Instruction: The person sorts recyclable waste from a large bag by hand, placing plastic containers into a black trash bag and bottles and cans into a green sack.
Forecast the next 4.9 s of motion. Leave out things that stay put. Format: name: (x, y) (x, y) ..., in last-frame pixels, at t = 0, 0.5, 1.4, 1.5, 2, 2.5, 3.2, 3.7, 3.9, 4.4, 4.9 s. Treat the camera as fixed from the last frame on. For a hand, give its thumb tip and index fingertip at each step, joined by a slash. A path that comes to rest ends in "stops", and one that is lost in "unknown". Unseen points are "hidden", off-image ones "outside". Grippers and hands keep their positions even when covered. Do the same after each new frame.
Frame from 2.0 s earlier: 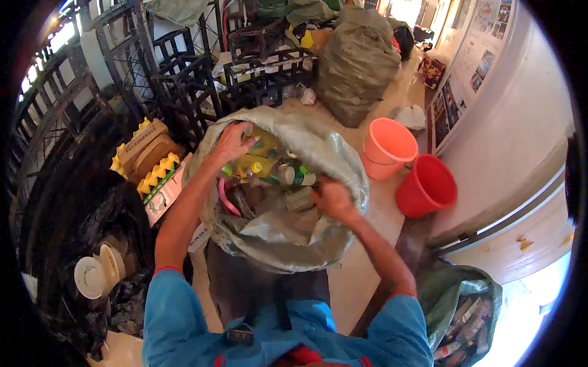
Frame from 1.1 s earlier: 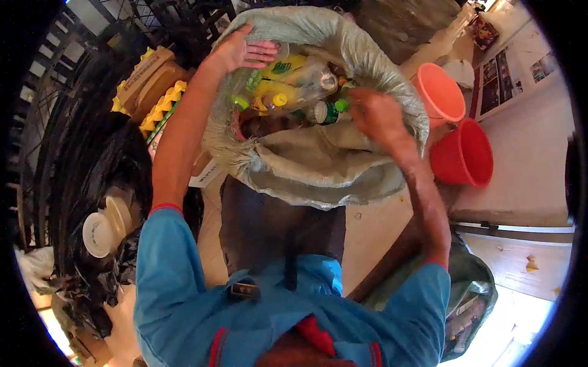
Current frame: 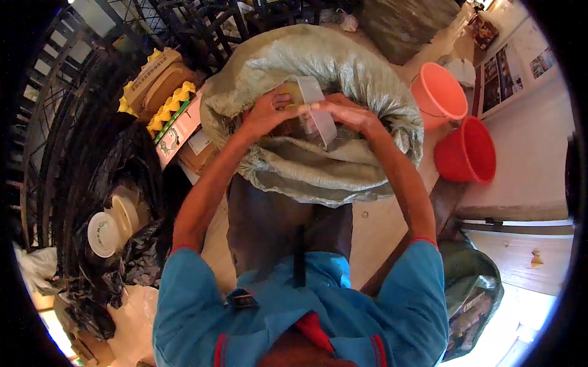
large grey-green woven sack: (312, 115) (312, 115) (296, 109) (303, 110) (297, 107) stops
clear rectangular plastic container: (315, 110) (278, 101) (241, 93) (252, 103) (291, 131) (262, 149) (109, 233) (113, 212) (114, 197) (127, 173) hidden
large black trash bag: (115, 220) (115, 220) (115, 220) (115, 220) (115, 220) (115, 220) (115, 220) (125, 244) (92, 257) (90, 233) (151, 216)
white round plastic bowl: (104, 234) (104, 234) (104, 234) (104, 234) (104, 234) (104, 234) (104, 234) (104, 234) (104, 234) (103, 212) (113, 225)
left hand: (302, 112)/(289, 86) (253, 93)/(257, 91) (215, 86)/(221, 85) (227, 104)/(232, 102) (254, 138)/(259, 129) (227, 184)/(235, 161) (102, 247)/(108, 244) (102, 222)/(108, 220) (111, 208)/(116, 205) (112, 176)/(112, 176) (106, 201)/(108, 200)
right hand: (316, 106)/(309, 108) (305, 87)/(301, 102) (301, 101)/(303, 95) (311, 115)/(315, 108) (324, 132)/(323, 139) (301, 148)/(303, 143) (143, 203)/(156, 192) (139, 172)/(143, 165) (81, 174)/(83, 168) (100, 188)/(104, 181) (281, 140)/(278, 139)

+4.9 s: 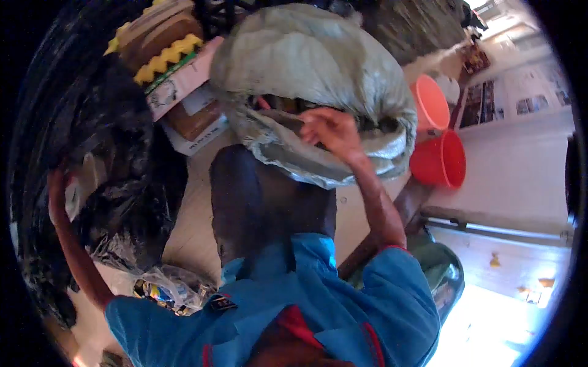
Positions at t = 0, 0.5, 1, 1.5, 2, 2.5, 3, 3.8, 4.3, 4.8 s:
large grey-green woven sack: (314, 92) (317, 98) (327, 98) (317, 101) (316, 96) stops
large black trash bag: (115, 188) (122, 200) stops
water bottle with green and white label: hidden hidden hidden (391, 98) (349, 115) (269, 106) (121, 229) (113, 288) (160, 218) (340, 137)
left hand: (66, 165)/(69, 164) (287, 116)/(291, 102) (330, 120)/(328, 112) (315, 171)/(312, 163) (331, 147)/(322, 108) (281, 154)/(261, 132) (134, 257)/(157, 239) (126, 307)/(132, 284) (166, 247)/(193, 227) (341, 170)/(331, 158)
right hand: (310, 120)/(303, 117) (365, 129)/(372, 113) (341, 119)/(346, 111) (392, 95)/(402, 93) (369, 109)/(362, 103) (318, 127)/(315, 104) (322, 131)/(310, 109) (321, 135)/(323, 109) (321, 129)/(323, 95) (371, 122)/(350, 118)

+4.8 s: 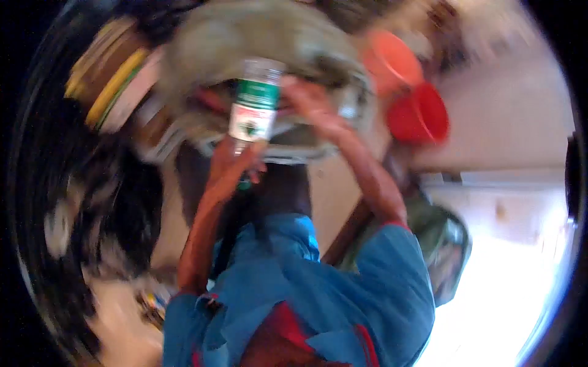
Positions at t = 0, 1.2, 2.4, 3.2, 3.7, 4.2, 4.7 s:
large grey-green woven sack: (266, 78) (268, 84) (261, 90) stops
clear round plastic tub: hidden (271, 87) (279, 84) (268, 92) (261, 93) (264, 110) (252, 115)
pale green oval tub with dark label: hidden (297, 97) (301, 99) (294, 99) (309, 82) (289, 100) (289, 91)
left hand: (258, 144)/(254, 134) (256, 136)/(254, 131) (270, 88)/(266, 92) (262, 100)/(256, 99) (255, 95)/(251, 94) (270, 95)/(257, 81) (243, 108)/(242, 96)
right hand: (282, 84)/(270, 88) (439, 176)/(440, 169) (302, 114)/(304, 85) (296, 112)/(301, 85) (310, 101)/(321, 71) (301, 117)/(309, 83) (294, 108)/(305, 83)

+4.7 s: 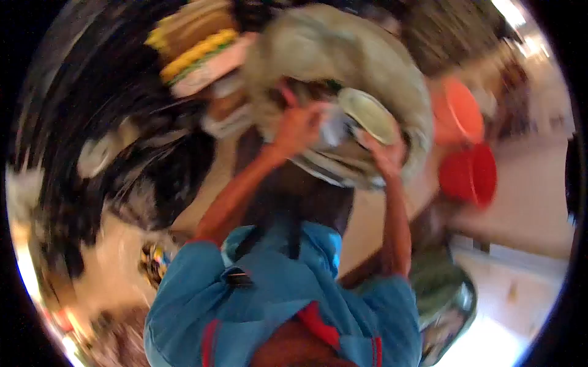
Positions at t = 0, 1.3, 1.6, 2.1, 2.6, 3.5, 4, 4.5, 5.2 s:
large grey-green woven sack: (335, 92) (335, 92) (335, 92) (335, 92) (335, 92) (335, 92) (353, 124) (351, 127) (352, 117)
clear round plastic tub: (329, 126) (132, 129) (128, 121) hidden hidden hidden hidden hidden hidden
pale green oval tub with dark label: (367, 117) (368, 138) (312, 129) (187, 239) (221, 348) hidden hidden hidden hidden
yellow-green drink bottle: hidden hidden hidden hidden hidden hidden (375, 177) (372, 136) (320, 154)
left hand: (323, 117)/(326, 106) (136, 138)/(138, 127) (136, 132)/(133, 120) (194, 255)/(171, 228) (214, 352)/(213, 349) (196, 315)/(197, 311) (377, 148)/(379, 138) (330, 179)/(326, 166) (329, 147)/(323, 137)
right hand: (366, 134)/(383, 115) (380, 147)/(391, 130) (326, 141)/(336, 111) (189, 246)/(175, 227) (188, 220)/(182, 210) (379, 156)/(381, 153) (390, 183)/(388, 179) (377, 162)/(385, 158) (343, 128)/(350, 128)

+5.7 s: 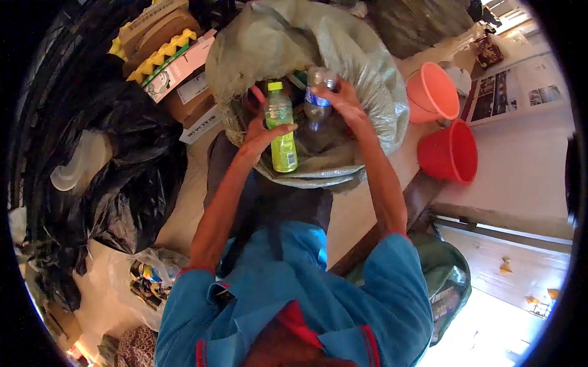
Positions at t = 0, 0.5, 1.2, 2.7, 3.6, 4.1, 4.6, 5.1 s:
yellow-green drink bottle: (281, 128) (316, 151) (449, 302) hidden hidden hidden hidden hidden
clear bottle with blue label: (319, 97) (355, 148) (468, 307) hidden hidden hidden hidden hidden
pink plastic loop: (257, 95) (257, 95) (237, 94) (278, 93) outside outside (270, 359) (270, 359)
orange-labelled bottle with yellow cap: hidden hidden hidden (306, 121) (311, 95) (304, 93) (300, 101) (212, 158)
left hand: (291, 127)/(284, 115) (332, 163)/(329, 128) (243, 92)/(236, 88) (247, 93)/(260, 91) (147, 358)/(145, 341) (271, 356)/(268, 357) (241, 349)/(239, 349) (250, 172)/(215, 162)
right hand: (313, 91)/(323, 80) (354, 145)/(350, 135) (467, 299)/(469, 309) (311, 152)/(314, 137) (325, 122)/(328, 111) (313, 120)/(315, 112) (314, 129)/(314, 124) (249, 188)/(242, 164)

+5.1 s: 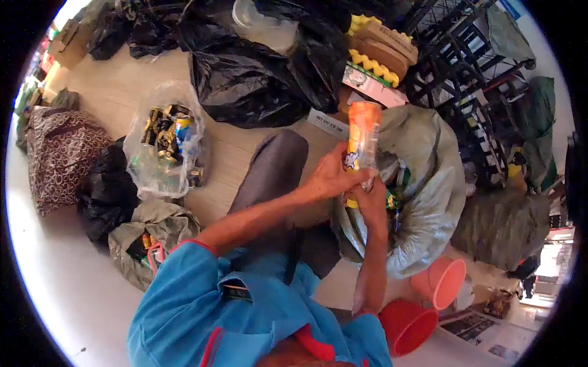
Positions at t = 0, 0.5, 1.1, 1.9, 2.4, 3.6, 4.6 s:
large black trash bag: (262, 64) (262, 64) (262, 64) (262, 64) (262, 64) (262, 64) (273, 51)
orange-labelled bottle with yellow cap: (361, 147) (289, 58) outside outside outside hidden hidden
flat white plastic box: hidden hidden (384, 165) (394, 178) (390, 180) (426, 160) (288, 27)
left hand: (369, 175)/(356, 149) (287, 59)/(292, 63) (393, 224)/(397, 217) (374, 179)/(383, 177) (383, 171)/(387, 172) (387, 145)/(401, 143) (267, 31)/(275, 26)
right hand: (351, 179)/(358, 168) (388, 199)/(383, 192) outside outside outside (381, 344)/(388, 347) (334, 84)/(329, 91)

